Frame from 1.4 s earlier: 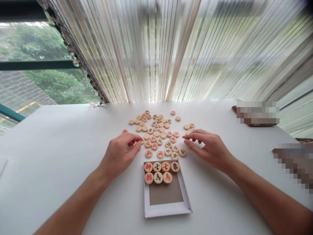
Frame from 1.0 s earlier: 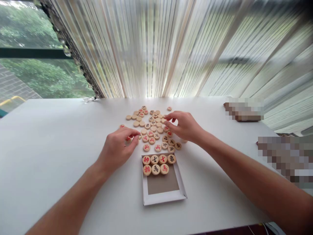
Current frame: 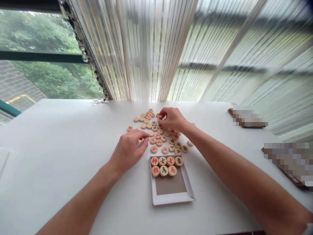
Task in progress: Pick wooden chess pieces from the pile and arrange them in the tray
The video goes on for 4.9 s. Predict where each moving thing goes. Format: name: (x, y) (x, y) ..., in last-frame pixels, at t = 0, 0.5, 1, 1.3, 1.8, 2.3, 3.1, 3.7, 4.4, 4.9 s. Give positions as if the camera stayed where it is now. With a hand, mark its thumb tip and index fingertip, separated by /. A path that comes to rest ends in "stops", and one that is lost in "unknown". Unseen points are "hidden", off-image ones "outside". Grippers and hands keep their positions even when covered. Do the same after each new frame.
round wooden chess piece with black 車 character: (161, 118) (169, 152) (171, 152) (173, 152) (174, 153) (174, 152) (174, 150) (176, 153) (178, 155) (179, 157)
left hand: (148, 138)/(151, 138) (167, 148)/(169, 148) (171, 152)/(170, 149) (172, 154)/(171, 152) (173, 157)/(174, 152) (172, 156)/(174, 150) (176, 158)/(177, 142) (174, 163)/(179, 149) (177, 167)/(181, 154) (176, 166)/(180, 157)
right hand: (160, 121)/(160, 118) (171, 154)/(168, 152) (169, 162)/(168, 156) (173, 155)/(170, 155) (172, 157)/(169, 155) (172, 161)/(169, 152) (174, 159)/(168, 145) (172, 169)/(171, 156) (177, 155)/(173, 163) (174, 169)/(178, 163)

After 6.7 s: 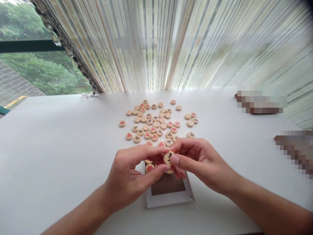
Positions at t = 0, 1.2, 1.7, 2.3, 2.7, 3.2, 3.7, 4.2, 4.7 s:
round wooden chess piece with black 車 character: (170, 159) (168, 156) (166, 153) (166, 152) (166, 150) (166, 150) (164, 148) (165, 150) (165, 153)
left hand: (165, 167)/(173, 152) (167, 163)/(171, 149) (166, 158)/(165, 147) (167, 159)/(167, 145) (165, 158)/(166, 143) (165, 158)/(165, 144) (165, 156)/(165, 143) (164, 153)/(168, 145) (167, 163)/(167, 146)
right hand: (166, 167)/(166, 160) (165, 170)/(167, 154) (167, 165)/(166, 150) (165, 167)/(165, 149) (166, 161)/(164, 147) (167, 159)/(163, 146) (167, 158)/(162, 146) (167, 156)/(164, 151) (163, 164)/(165, 160)

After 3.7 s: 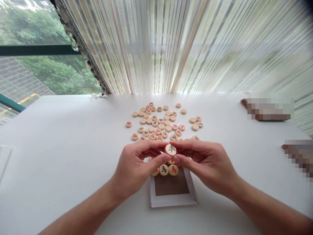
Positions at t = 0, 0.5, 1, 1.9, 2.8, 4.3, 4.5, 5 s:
round wooden chess piece with black 車 character: (171, 149) (171, 151) (172, 154) (174, 158) (177, 163) (183, 165) (191, 159) (184, 177)
left hand: (171, 157)/(171, 144) (171, 154)/(175, 147) (173, 163)/(174, 147) (175, 166)/(177, 151) (175, 169)/(182, 159) (170, 168)/(179, 168) (165, 159)/(175, 156) (164, 158)/(174, 157)
right hand: (173, 158)/(168, 147) (173, 157)/(170, 152) (170, 164)/(171, 160) (177, 160)/(174, 161) (174, 175)/(179, 169) (184, 171)/(181, 169) (191, 166)/(190, 162) (187, 180)/(184, 181)

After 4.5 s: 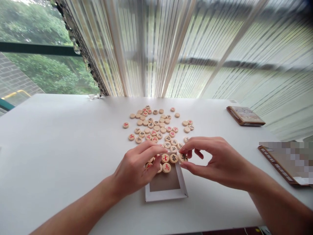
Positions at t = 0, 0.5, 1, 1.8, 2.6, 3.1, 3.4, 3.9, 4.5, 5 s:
round wooden chess piece with black 車 character: (182, 157) (176, 174) (174, 172) (173, 170) stops
left hand: (159, 156)/(168, 154) (159, 155)/(167, 154) (160, 157)/(167, 157) (160, 157)/(168, 158) stops
right hand: (182, 163)/(181, 160) (179, 176)/(176, 177) (177, 174)/(176, 180) (175, 172)/(178, 180) (174, 172)/(180, 184) (173, 170)/(176, 174) (174, 170)/(175, 171) (174, 170)/(175, 172) (174, 171)/(175, 175) (174, 172)/(178, 179)

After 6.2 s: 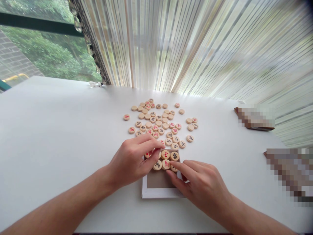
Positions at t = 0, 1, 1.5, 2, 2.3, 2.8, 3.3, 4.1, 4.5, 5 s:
left hand: (158, 148)/(165, 151) (158, 149)/(164, 150) (149, 136)/(155, 137) (149, 134)/(153, 135) (149, 133)/(152, 135) (149, 133)/(152, 134) (150, 135)/(153, 136) (150, 137)/(154, 138) stops
right hand: (171, 169)/(171, 168) (171, 171)/(172, 169) (185, 142)/(188, 149) (191, 135)/(191, 142) (197, 128)/(198, 137) (206, 121)/(204, 126) (193, 129)/(191, 126) (190, 130)/(189, 127) stops

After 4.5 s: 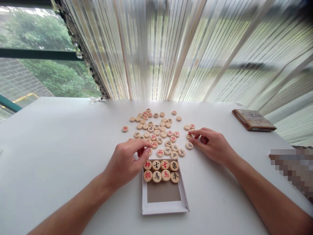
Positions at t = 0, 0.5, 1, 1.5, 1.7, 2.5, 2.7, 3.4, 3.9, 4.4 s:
round wooden chess piece with black character: (189, 136) (189, 136) (189, 136) (189, 136) (189, 136) (191, 136) (190, 134) (185, 138) (187, 139) (178, 151)
left hand: (148, 149)/(152, 149) (147, 148)/(152, 149) (146, 145)/(149, 146) (146, 146)/(150, 147) (144, 144)/(148, 146) (143, 144)/(147, 146) (144, 144)/(148, 146) (144, 144)/(147, 146) (145, 146)/(149, 146) (157, 158)/(161, 158)
right hand: (189, 138)/(188, 134) (189, 138)/(188, 135) (190, 139)/(188, 135) (192, 133)/(190, 131) (189, 130)/(186, 128) (190, 137)/(190, 139) (191, 136)/(189, 137) (187, 135)/(186, 135) (184, 140)/(187, 139) (178, 151)/(177, 146)

